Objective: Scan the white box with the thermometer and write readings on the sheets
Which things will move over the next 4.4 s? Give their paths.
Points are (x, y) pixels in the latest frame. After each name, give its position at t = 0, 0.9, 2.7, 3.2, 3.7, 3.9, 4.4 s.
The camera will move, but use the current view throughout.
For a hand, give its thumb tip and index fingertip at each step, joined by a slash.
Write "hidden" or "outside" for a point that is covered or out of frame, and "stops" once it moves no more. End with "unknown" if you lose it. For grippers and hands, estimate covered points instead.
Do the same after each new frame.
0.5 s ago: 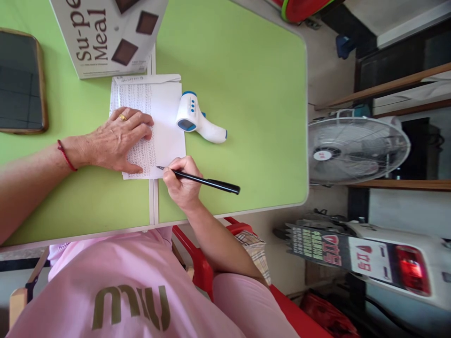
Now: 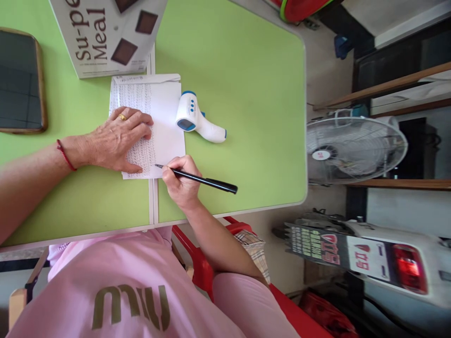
white Su-per Meal box: (109, 23) (109, 23) outside outside (141, 22) (146, 26) (148, 28)
white and blue infrared thermometer: (199, 120) (199, 120) (186, 119) (209, 112) (175, 119) (170, 120) (165, 122)
black pen: (198, 178) (206, 184) (128, 124) stops
left hand: (136, 167)/(146, 139) (136, 166)/(145, 137) (97, 67)/(41, 9) (113, 70)/(88, 39) (123, 77)/(107, 65) (128, 87)/(108, 63) (127, 89)/(108, 64)
right hand: (164, 168)/(171, 173) (174, 166)/(177, 165) (190, 135)/(191, 115) (190, 131)/(181, 117) (166, 131)/(160, 138) (159, 133)/(156, 139) (153, 134)/(150, 138)

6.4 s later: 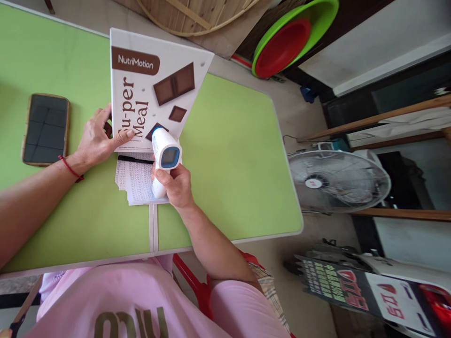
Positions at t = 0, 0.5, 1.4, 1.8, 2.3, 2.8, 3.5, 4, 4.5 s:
left hand: (136, 134)/(128, 120) (138, 134)/(127, 119) (138, 135)/(127, 121) (138, 136)/(128, 121) (137, 137)/(128, 121) (138, 136)/(128, 120) (140, 143)/(126, 116) stops

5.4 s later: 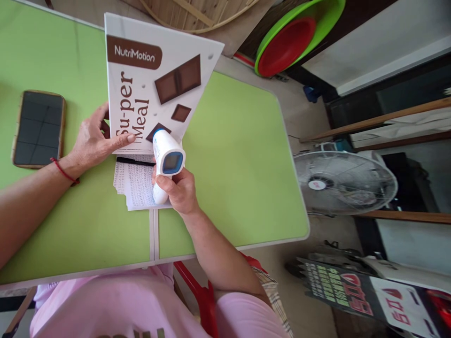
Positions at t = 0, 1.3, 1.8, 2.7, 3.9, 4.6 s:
left hand: (139, 140)/(127, 116) (132, 130)/(127, 118) (137, 142)/(126, 112) (136, 134)/(124, 115) (138, 141)/(123, 111) (138, 141)/(121, 112)

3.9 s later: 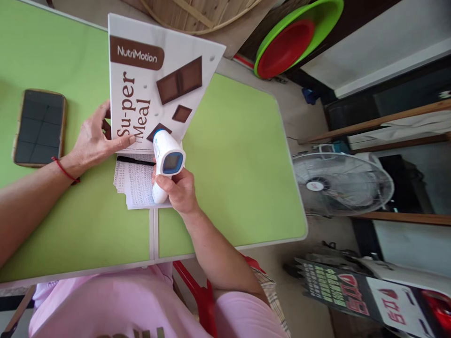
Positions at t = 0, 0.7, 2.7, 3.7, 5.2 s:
white Su-per Meal box: (156, 89) (156, 88) (122, 62) (124, 83) (124, 83)
white and blue infrared thermometer: (167, 162) (166, 163) (198, 154) stops
black pen: (137, 161) (137, 161) (145, 162) (207, 206) (197, 211)
left hand: (139, 141)/(124, 110) (139, 141)/(122, 111) (103, 117)/(83, 75) (146, 194)/(153, 167) (144, 194)/(149, 164)
right hand: (153, 177)/(156, 176) (154, 177)/(156, 176) (163, 169)/(158, 167) (167, 197)/(173, 198) (162, 198)/(167, 203)

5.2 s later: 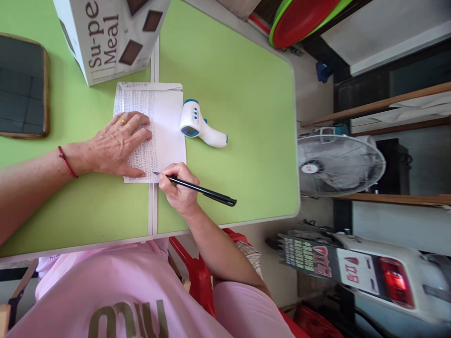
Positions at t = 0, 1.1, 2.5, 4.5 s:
white Su-per Meal box: (116, 28) (116, 28) (116, 28) outside
white and blue infrared thermometer: (201, 127) (201, 127) (201, 127) (212, 106)
black pen: (197, 188) (197, 189) (199, 187) (135, 148)
left hand: (141, 173)/(146, 139) (140, 173)/(147, 139) (141, 172)/(146, 139) (95, 64)/(72, 29)
right hand: (160, 175)/(164, 181) (162, 175)/(167, 180) (164, 174)/(168, 179) (190, 134)/(202, 115)

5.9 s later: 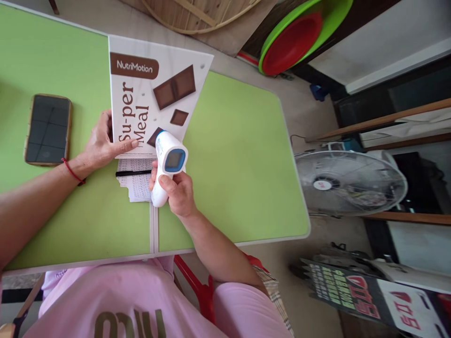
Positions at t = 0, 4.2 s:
white and blue infrared thermometer: (168, 164) (199, 162)
right hand: (157, 177)/(154, 178) (165, 166)/(159, 162)

